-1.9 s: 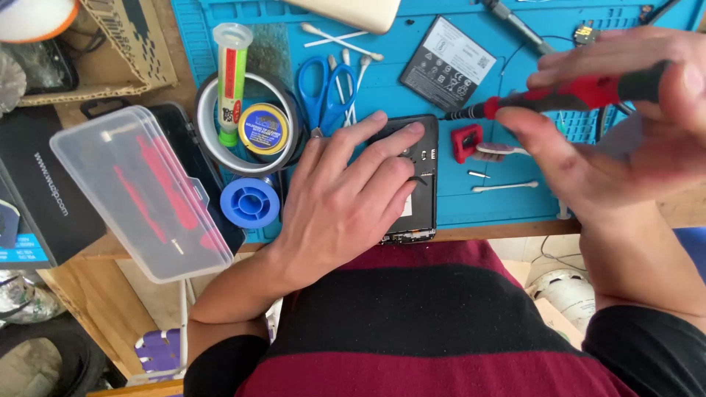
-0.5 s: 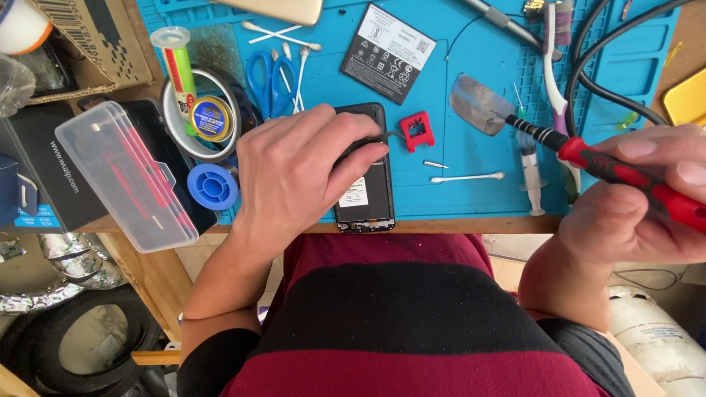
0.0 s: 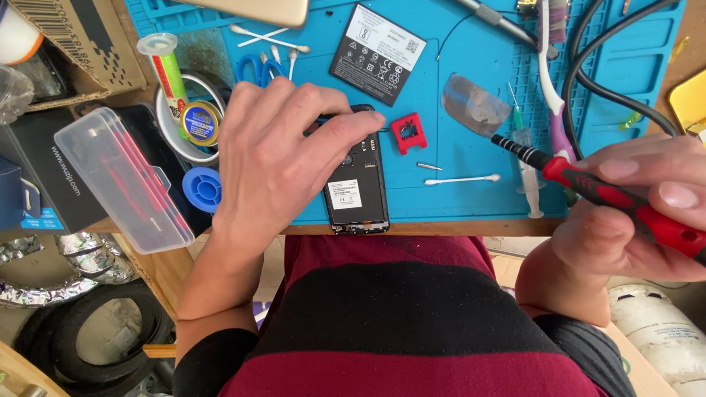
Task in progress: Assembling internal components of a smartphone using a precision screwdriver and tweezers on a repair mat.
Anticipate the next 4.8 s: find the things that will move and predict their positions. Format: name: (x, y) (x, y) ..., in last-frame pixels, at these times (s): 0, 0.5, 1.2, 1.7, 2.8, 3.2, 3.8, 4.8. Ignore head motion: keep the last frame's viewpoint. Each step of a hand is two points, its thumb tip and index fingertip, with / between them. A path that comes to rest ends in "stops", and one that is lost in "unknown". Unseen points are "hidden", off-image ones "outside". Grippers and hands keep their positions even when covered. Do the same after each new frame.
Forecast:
red and black precision screwdriver: (596, 189) (595, 191) (593, 191) (596, 197) (576, 207) (575, 208) (586, 197) (586, 206)
black curved tweezers: (336, 117) (352, 113) (343, 116) (389, 156) (406, 159) (405, 160) (392, 147) (379, 159)
left hand: (365, 110)/(376, 114) (381, 96)/(393, 110) (371, 97)/(386, 107) (387, 144)/(406, 137) (391, 144)/(414, 141) (391, 146)/(414, 142) (380, 138)/(398, 133) (395, 156)/(393, 145)
right hand: (612, 226)/(672, 194) (615, 226)/(669, 196) (609, 222)/(669, 196) (642, 239)/(691, 195) (619, 247)/(654, 206) (613, 246)/(654, 213) (632, 237)/(688, 203) (618, 235)/(646, 193)

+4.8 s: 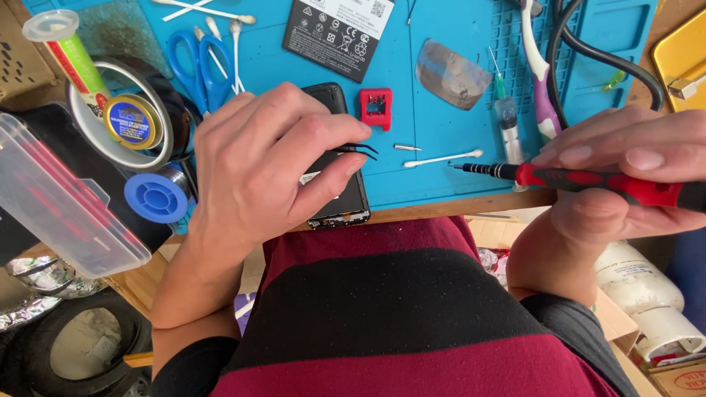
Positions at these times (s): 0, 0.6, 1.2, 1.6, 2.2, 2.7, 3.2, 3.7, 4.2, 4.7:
red and black precision screwdriver: (576, 180) (576, 181) (568, 245) (563, 268) (559, 290) (563, 272) (564, 271) (556, 281) (550, 284) (547, 279)
black curved tweezers: (347, 148) (346, 155) (327, 234) (307, 253) (306, 264) (315, 259) (305, 257) (297, 259) (288, 253) (303, 256)
left hand: (366, 143)/(361, 129) (359, 147)/(348, 149) (390, 240)/(367, 215) (377, 239)/(359, 232) (370, 249)/(362, 231) (369, 244)/(364, 222) (364, 241)/(356, 223) (359, 245)/(353, 227) (352, 243)/(342, 226) (364, 223)/(344, 229)
right hand: (611, 209)/(639, 163) (618, 210)/(644, 158) (564, 287)/(598, 221) (540, 304)/(607, 253) (559, 316)/(595, 268) (554, 305)/(605, 253) (566, 309)/(604, 249) (661, 363)/(605, 252) (660, 382)/(599, 260) (655, 369)/(598, 251)

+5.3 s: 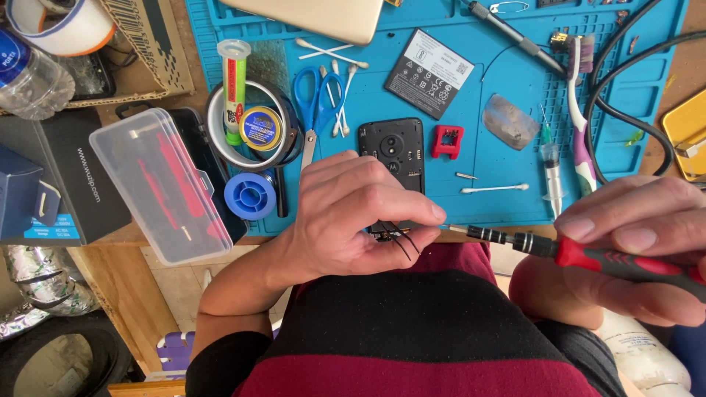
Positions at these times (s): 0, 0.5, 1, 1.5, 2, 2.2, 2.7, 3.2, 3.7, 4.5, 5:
red and black precision screwdriver: (598, 260) (596, 258) (595, 257) (591, 258) (588, 259) (589, 258) (588, 258) (587, 257) (586, 259) (580, 239) (521, 198)
black curved tweezers: (394, 232) (395, 229) (393, 227) (394, 226) (397, 227) (397, 226) (398, 226) (396, 227) (395, 229) (347, 217) (334, 265)
left hand: (441, 213)/(436, 211) (436, 198)/(436, 207) (434, 202)/(434, 210) (424, 202)/(433, 208) (419, 199)/(433, 209) (418, 200)/(431, 209) (423, 200)/(431, 208) (426, 202)/(432, 208) (429, 200)/(432, 208) (383, 226)/(379, 196) (352, 228)/(358, 235)
right hand: (687, 317)/(630, 238) (693, 321)/(634, 241) (689, 305)/(627, 234) (692, 319)/(626, 243) (677, 317)/(625, 241) (683, 315)/(622, 241) (680, 314)/(624, 241) (684, 310)/(624, 243) (679, 312)/(620, 244) (666, 289)/(614, 220) (528, 209)/(531, 190)

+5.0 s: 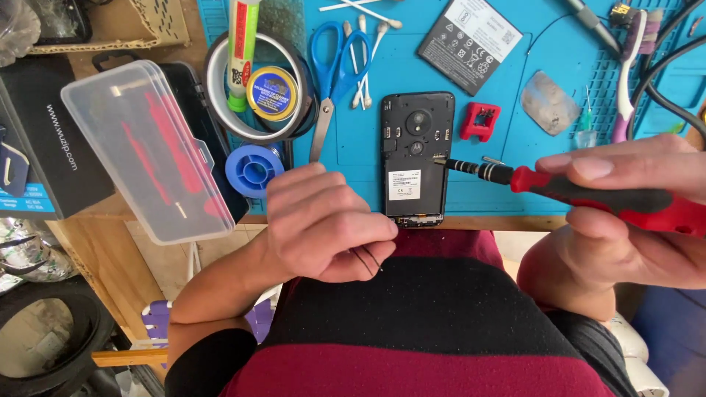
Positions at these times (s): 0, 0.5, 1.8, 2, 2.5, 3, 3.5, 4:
red and black precision screwdriver: (574, 191) (525, 174) (492, 175) (490, 175) (481, 185) (429, 187) (417, 184) (447, 196)
black curved tweezers: (362, 256) (386, 225) stops
left hand: (384, 215)/(389, 223) (389, 201)/(367, 211) (375, 193)/(357, 212) stops
right hand: (585, 205)/(582, 181) (538, 199)/(512, 137) (515, 206)/(482, 137) (509, 212)/(478, 140) (506, 223)/(474, 153) (452, 234)/(441, 197) (420, 218)/(416, 217) (485, 253)/(447, 177)

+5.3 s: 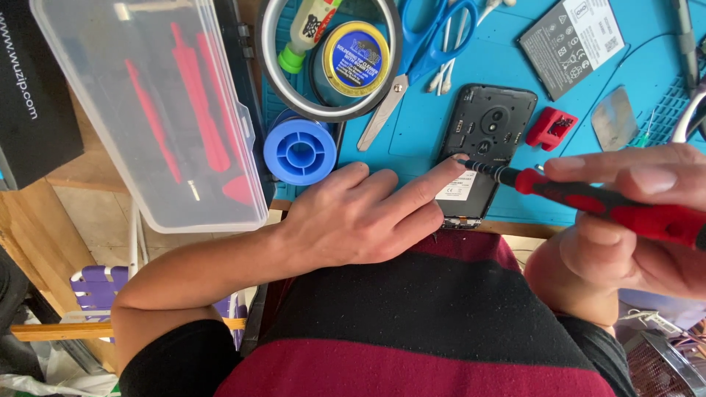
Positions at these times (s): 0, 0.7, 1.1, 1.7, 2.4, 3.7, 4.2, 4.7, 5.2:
red and black precision screwdriver: (585, 198) (598, 152) (604, 190) (571, 246) (570, 235) (609, 210) (596, 209) (578, 213) (574, 214)
left hand: (427, 196)/(400, 218) (429, 196)/(397, 220) (428, 196)/(399, 220) (430, 203)/(403, 220) (431, 203)/(403, 218) (430, 188)/(401, 206) (436, 191)/(408, 200) stops
right hand: (593, 232)/(633, 176) (642, 165)/(624, 144) (652, 225)/(676, 158) (559, 256)/(622, 256) (620, 300)/(605, 239) (650, 262)/(685, 206) (585, 237)/(664, 212) (588, 280)/(625, 212) (585, 275)/(614, 213)

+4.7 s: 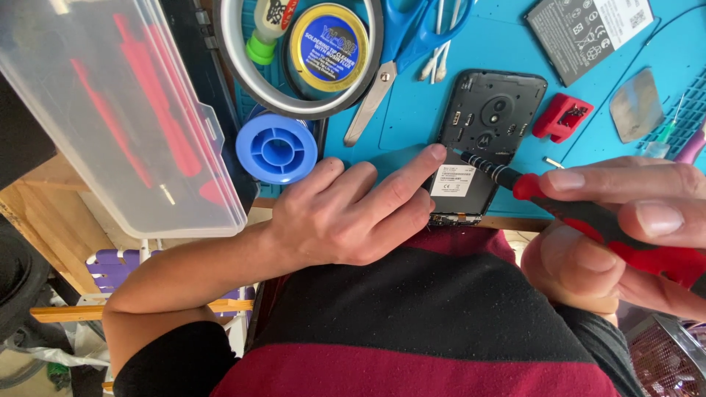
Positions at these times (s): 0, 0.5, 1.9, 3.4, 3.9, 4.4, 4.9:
right hand: (593, 289)/(638, 222) (589, 285)/(624, 223) (589, 263)/(621, 190) (616, 258)/(590, 177) (627, 237)/(582, 176) (616, 254)/(596, 174) (568, 270)/(634, 215)

